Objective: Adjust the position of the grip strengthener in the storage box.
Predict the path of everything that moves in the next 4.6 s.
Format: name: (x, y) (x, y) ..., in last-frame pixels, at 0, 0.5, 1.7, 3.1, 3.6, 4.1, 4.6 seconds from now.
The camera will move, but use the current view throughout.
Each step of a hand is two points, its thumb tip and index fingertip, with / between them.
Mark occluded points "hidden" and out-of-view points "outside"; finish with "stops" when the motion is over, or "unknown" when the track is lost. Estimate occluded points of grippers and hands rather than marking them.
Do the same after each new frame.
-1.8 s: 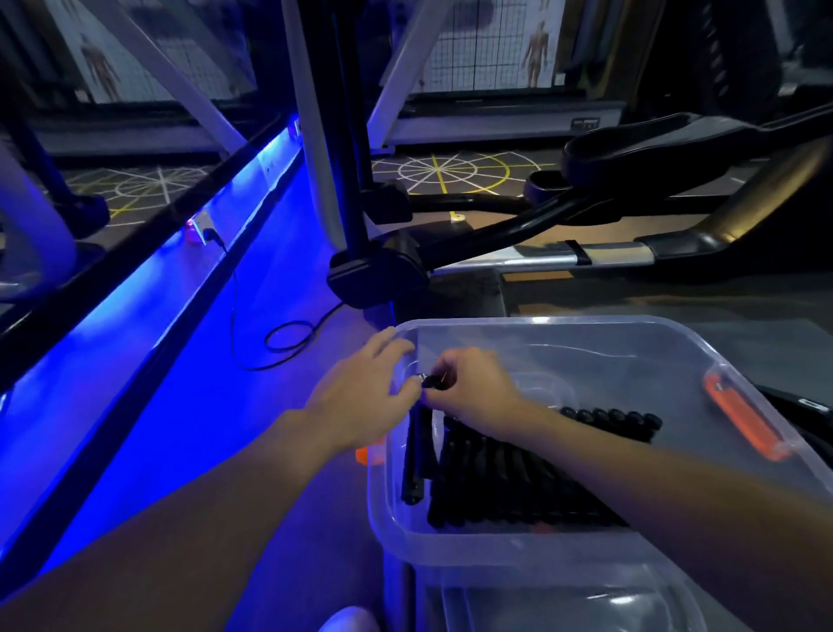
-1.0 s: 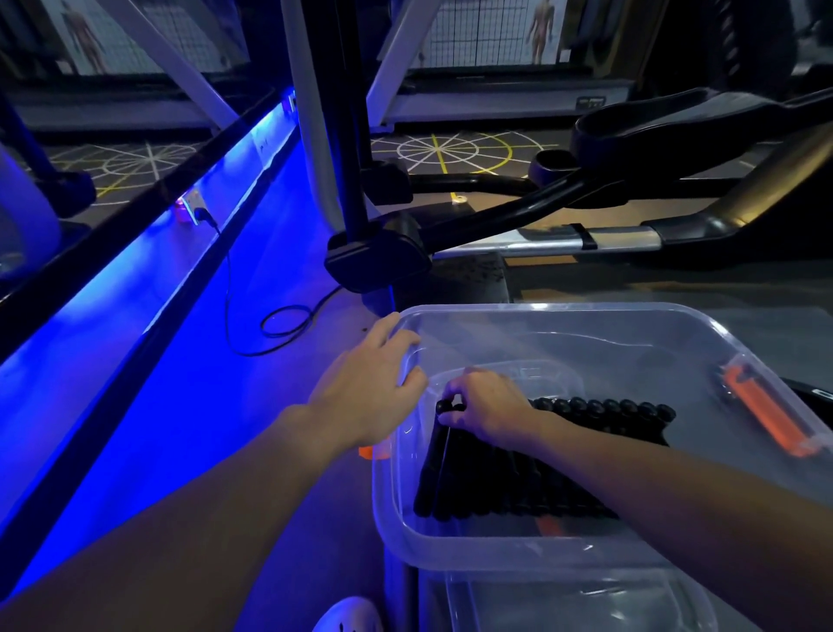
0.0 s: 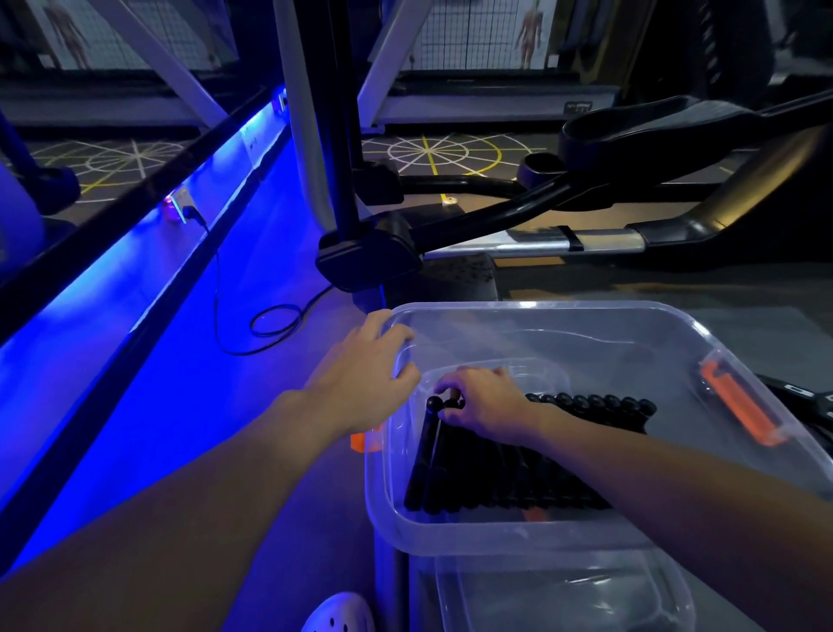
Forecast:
black hand grip strengthener: hidden hidden outside (598, 358) (487, 370) (419, 401) (412, 427)
left hand: (413, 359)/(415, 335) (574, 343)/(571, 320) outside/(823, 442) (582, 384)/(571, 365) (443, 327)/(459, 323) (400, 348)/(397, 324) (399, 345)/(402, 330)
right hand: (438, 407)/(433, 389) (653, 345)/(641, 341) outside (633, 350)/(635, 321) (520, 367)/(510, 343) (438, 367)/(441, 365) (411, 383)/(424, 386)

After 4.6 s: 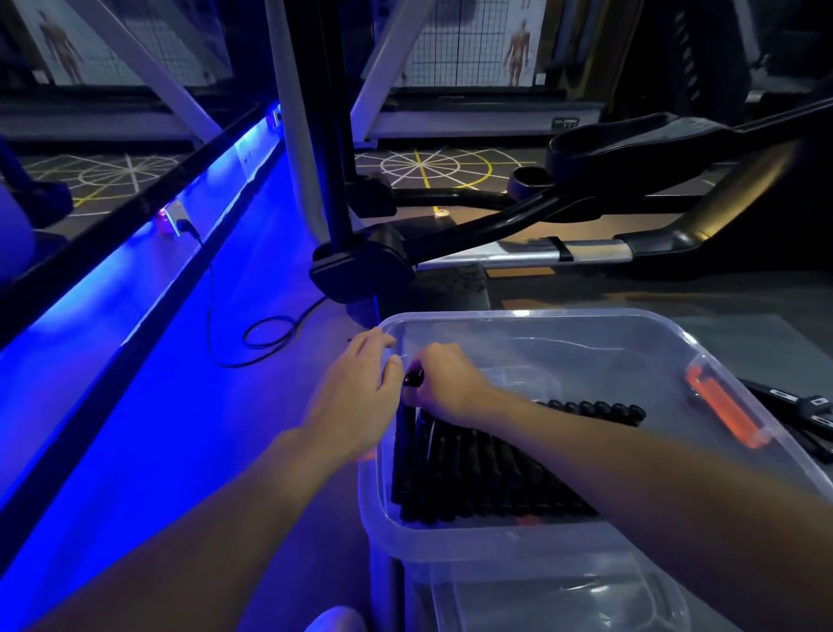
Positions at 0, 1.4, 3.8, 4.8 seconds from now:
black hand grip strengthener: (406, 437) (411, 455) (408, 452) (465, 386)
left hand: (392, 354)/(395, 340) (389, 357)/(396, 339) (389, 372)/(403, 328) (420, 363)/(418, 340)
right hand: (405, 392)/(418, 395) (401, 472)/(405, 403) (415, 492)/(413, 384) (453, 398)/(452, 330)

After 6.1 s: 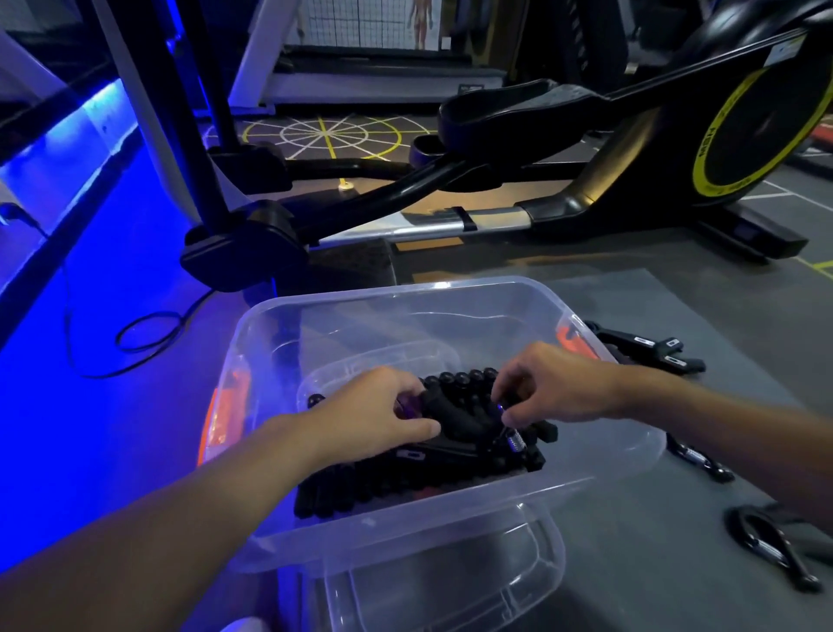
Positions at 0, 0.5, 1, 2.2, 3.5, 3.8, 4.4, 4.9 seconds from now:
black hand grip strengthener: (466, 430) (499, 451) (498, 466) (506, 455) stops
black hand grip strengthener: (696, 457) (696, 457) (696, 457) (696, 457) (706, 429) (716, 388) (697, 364) (533, 367)
left hand: (441, 424)/(432, 409) (481, 447)/(467, 435) (481, 470)/(458, 454) (506, 428)/(489, 405) (675, 417)/(647, 372) (675, 395)/(656, 357) (640, 363)/(650, 341) (485, 347)/(498, 345)
right hand: (502, 421)/(493, 409) (549, 395)/(534, 355) (563, 408)/(566, 325) (579, 397)/(578, 323) (683, 446)/(716, 443) (721, 405)/(763, 402) (667, 356)/(733, 316) (533, 356)/(541, 306)

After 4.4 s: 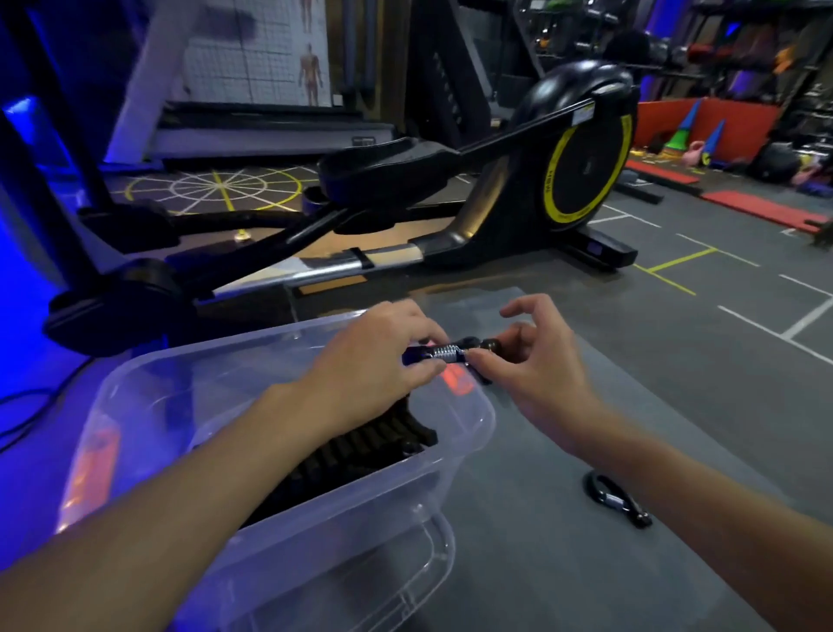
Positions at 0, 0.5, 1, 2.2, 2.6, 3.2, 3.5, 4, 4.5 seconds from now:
black hand grip strengthener: (449, 353) (357, 376) (363, 397) (390, 373) (379, 382) (387, 469) (388, 472) (387, 475) (380, 483)
left hand: (446, 361)/(454, 343) (336, 368)/(346, 365) (361, 354)/(356, 350) (371, 378)/(372, 366) (358, 377)/(362, 380) (385, 462)/(384, 453) (387, 467)/(367, 453) (373, 485)/(358, 458) (364, 499)/(342, 480)
right hand: (467, 353)/(500, 317) (375, 370)/(378, 328) (386, 386)/(396, 380) (426, 354)/(419, 349) (423, 350)/(429, 340) (437, 376)/(436, 352) stops

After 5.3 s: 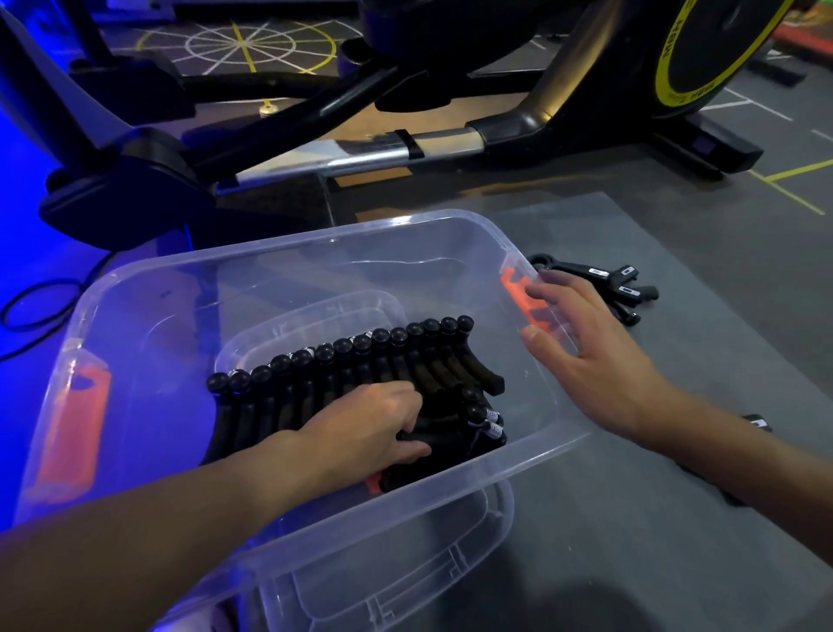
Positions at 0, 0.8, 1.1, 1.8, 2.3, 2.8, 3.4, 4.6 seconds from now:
black hand grip strengthener: (751, 427) (751, 427) (751, 427) (751, 427) (751, 427) (751, 427) (746, 461) (673, 281)
left hand: (433, 445)/(404, 426) (422, 454)/(407, 422) (388, 409)/(369, 381) (330, 399)/(283, 337) (330, 390)/(296, 345) (420, 338)/(384, 279) (684, 409)/(623, 367) (583, 328)/(594, 258)
right hand: (524, 327)/(519, 288) (525, 327)/(520, 288) (513, 324)/(515, 280) (468, 383)/(455, 332) (462, 384)/(452, 334) (546, 350)/(531, 313) (700, 469)/(742, 460) (678, 290)/(787, 260)

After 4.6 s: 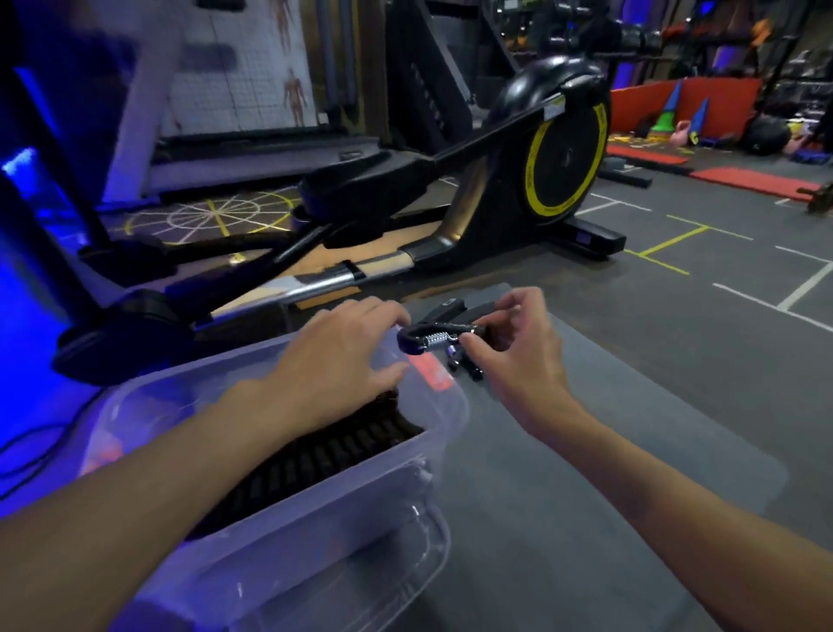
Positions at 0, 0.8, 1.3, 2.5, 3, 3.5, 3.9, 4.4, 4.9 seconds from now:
black hand grip strengthener: (442, 332) (216, 422) (225, 480) (233, 543) (235, 544) (250, 542) (250, 542) hidden hidden
left hand: (408, 364)/(409, 327) (211, 414)/(212, 413) (154, 417)/(170, 394) (133, 446)/(165, 425) (117, 465)/(157, 431) (132, 448)/(159, 415) (284, 376)/(295, 360) (441, 365)/(431, 333) (446, 369)/(437, 337)
right hand: (464, 338)/(496, 314) (254, 401)/(237, 380) (236, 460)/(234, 446) (220, 543)/(206, 531) (227, 543)/(215, 523) (238, 494)/(232, 471) (368, 329)/(371, 341) (478, 365)/(486, 366) (480, 366)/(486, 364)

